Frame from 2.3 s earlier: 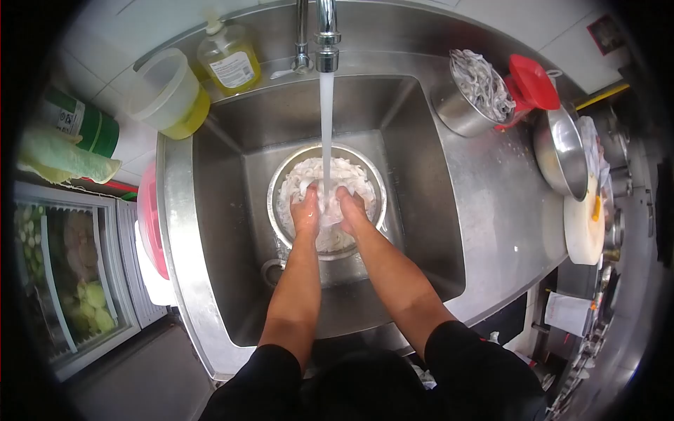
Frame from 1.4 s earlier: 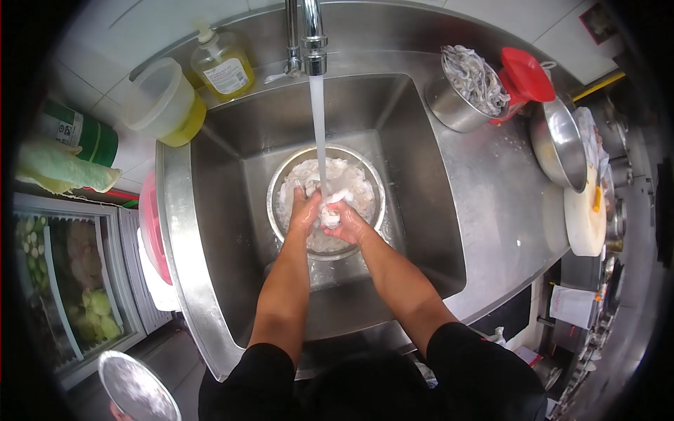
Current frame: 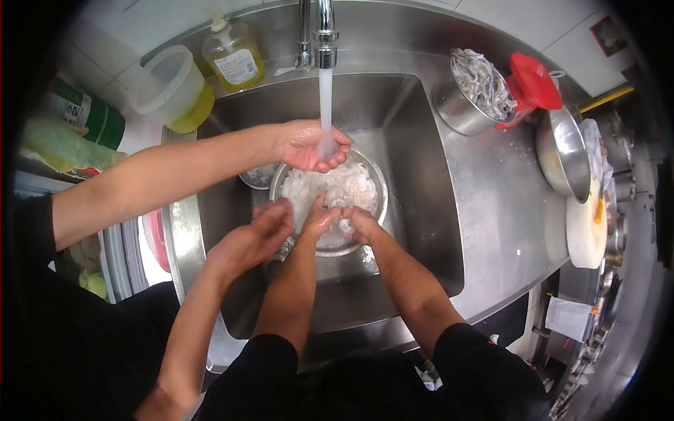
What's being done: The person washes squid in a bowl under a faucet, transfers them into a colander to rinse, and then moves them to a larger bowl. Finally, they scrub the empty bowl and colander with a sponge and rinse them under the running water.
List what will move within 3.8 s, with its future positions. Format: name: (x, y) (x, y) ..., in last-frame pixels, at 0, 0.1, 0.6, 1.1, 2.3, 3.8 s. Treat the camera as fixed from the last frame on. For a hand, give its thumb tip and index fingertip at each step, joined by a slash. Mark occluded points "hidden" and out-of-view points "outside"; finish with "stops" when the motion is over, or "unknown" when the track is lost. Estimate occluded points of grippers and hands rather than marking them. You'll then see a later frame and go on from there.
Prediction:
white squid pieces: (337, 205) (338, 205) (349, 222) (354, 221) (355, 226) (346, 222)
large round steel bowl: (329, 200) (330, 199) (347, 222) (328, 209) stops
left hand: (340, 208)/(325, 192) (342, 213)/(329, 203) (357, 222)/(344, 215) (359, 205)/(343, 196) (359, 207)/(348, 197) (325, 214)/(306, 213)
right hand: (342, 212)/(340, 209) (341, 213)/(338, 215) (366, 238)/(364, 244) (364, 208)/(357, 218) (367, 210)/(360, 211) (345, 228)/(366, 217)

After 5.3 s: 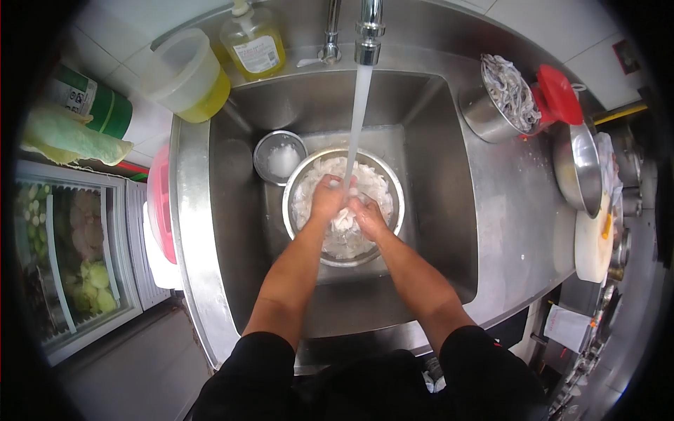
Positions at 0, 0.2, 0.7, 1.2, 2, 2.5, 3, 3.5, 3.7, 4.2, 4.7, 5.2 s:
left hand: (351, 186)/(342, 185) (352, 183)/(335, 185) (343, 185)/(342, 188) (344, 188)/(359, 194) (351, 197)/(328, 181) (331, 203)/(332, 203) (338, 209)/(334, 201) (350, 217)/(348, 193) (338, 207)/(337, 193) (353, 211)/(348, 196) (344, 211)/(341, 197) (343, 207)/(339, 194)
right hand: (350, 201)/(346, 197) (346, 200)/(352, 192) (349, 203)/(348, 198) (356, 199)/(350, 203) (350, 190)/(363, 175) (343, 210)/(355, 192) (353, 213)/(347, 218) (334, 194)/(345, 195) (343, 193)/(351, 184) (351, 185)/(348, 192) (346, 207)/(346, 194) (346, 201)/(341, 200)

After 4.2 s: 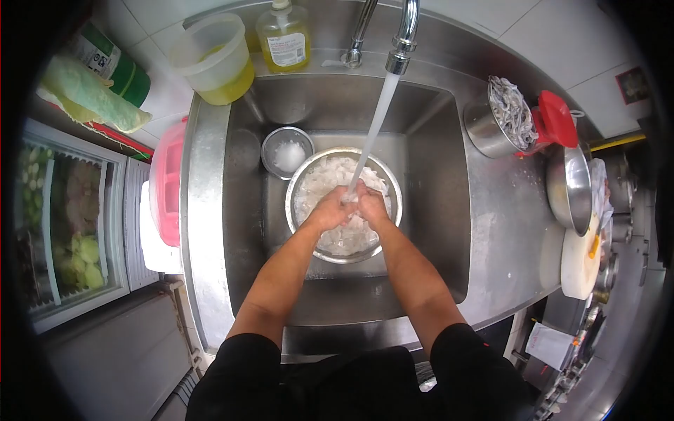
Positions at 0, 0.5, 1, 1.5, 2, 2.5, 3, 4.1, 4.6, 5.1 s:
left hand: (356, 207)/(352, 194) (348, 207)/(345, 194) (348, 203)/(344, 191) (341, 199)/(338, 207) (336, 193)/(346, 201) (339, 192)/(339, 193) (344, 220)/(338, 203) (357, 218)/(350, 198) (350, 211)/(353, 201) (348, 199)/(348, 198)
right hand: (356, 184)/(352, 190) (350, 203)/(350, 191) (351, 198)/(345, 197) (345, 209)/(350, 191) (346, 202)/(349, 195) (345, 197)/(344, 188) (359, 207)/(373, 194) (350, 194)/(347, 198) (358, 208)/(352, 196) (349, 208)/(351, 199)

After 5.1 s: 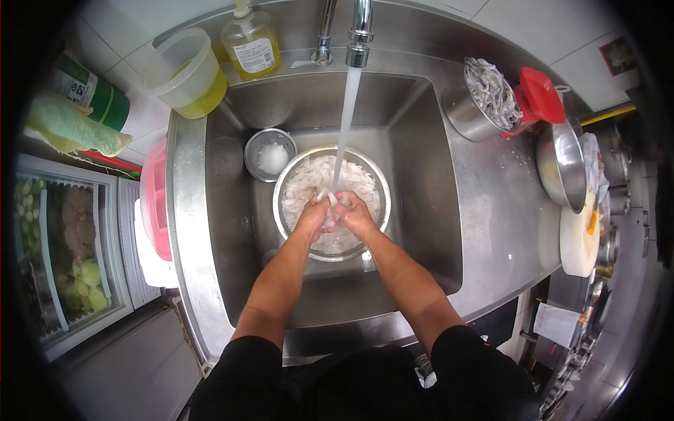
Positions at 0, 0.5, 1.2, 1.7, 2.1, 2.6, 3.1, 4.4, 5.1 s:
left hand: (332, 197)/(333, 196) (330, 187)/(325, 186) (331, 191)/(330, 192) (333, 195)/(334, 197) (329, 194)/(326, 194) (334, 175)/(331, 178) (312, 201)/(292, 193) (323, 209)/(291, 195) (333, 201)/(318, 201)
right hand: (334, 206)/(335, 196) (333, 188)/(342, 180) (335, 189)/(343, 190) (336, 188)/(334, 194) (336, 187)/(344, 188) (328, 199)/(337, 193) (337, 217)/(353, 193) (344, 228)/(359, 188) (338, 212)/(346, 200)

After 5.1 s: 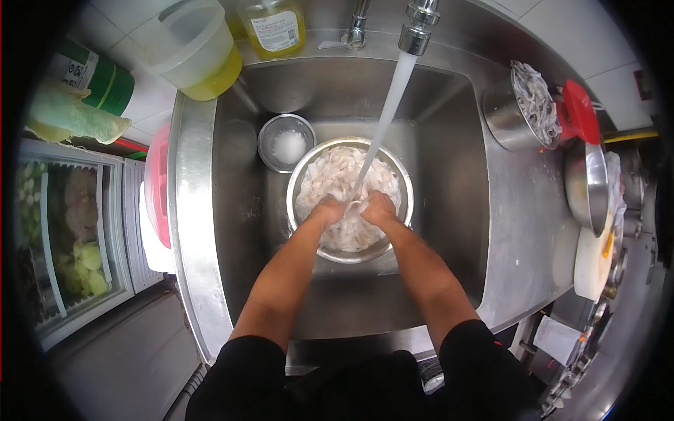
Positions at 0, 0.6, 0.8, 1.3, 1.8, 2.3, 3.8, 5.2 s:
left hand: (352, 201)/(336, 198) (333, 175)/(354, 179) (349, 180)/(356, 180) (340, 189)/(313, 171) (361, 190)/(346, 194) (312, 199)/(329, 216) (354, 183)/(339, 188) (347, 200)/(338, 209)
right hand: (356, 212)/(366, 199) (345, 183)/(344, 188) (354, 190)/(354, 180) (355, 207)/(379, 189) (354, 199)/(363, 190) (324, 188)/(338, 155) (349, 200)/(360, 185) (347, 229)/(364, 212)

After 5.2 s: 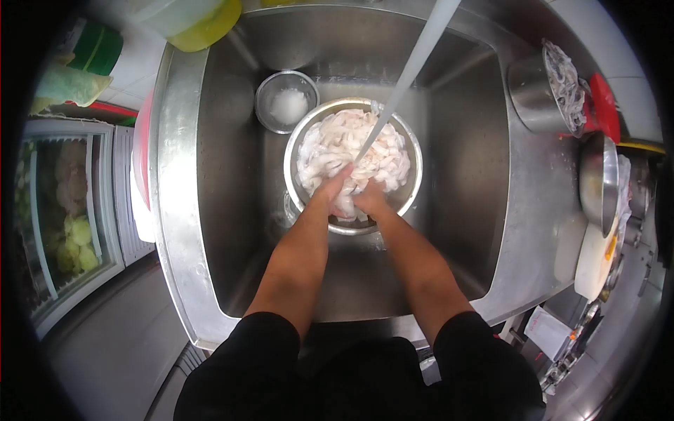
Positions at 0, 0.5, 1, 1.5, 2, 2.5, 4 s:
left hand: (352, 167)/(341, 175) (353, 146)/(341, 152) (350, 148)/(330, 156) (343, 161)/(325, 170) (337, 140)/(360, 146) (344, 140)/(323, 119) (351, 142)/(342, 145)
right hand: (350, 198)/(368, 180) (361, 172)/(362, 155) (351, 165)/(368, 157) (342, 153)/(359, 123) (339, 160)/(341, 151) (365, 189)/(373, 150) (347, 146)/(356, 142)

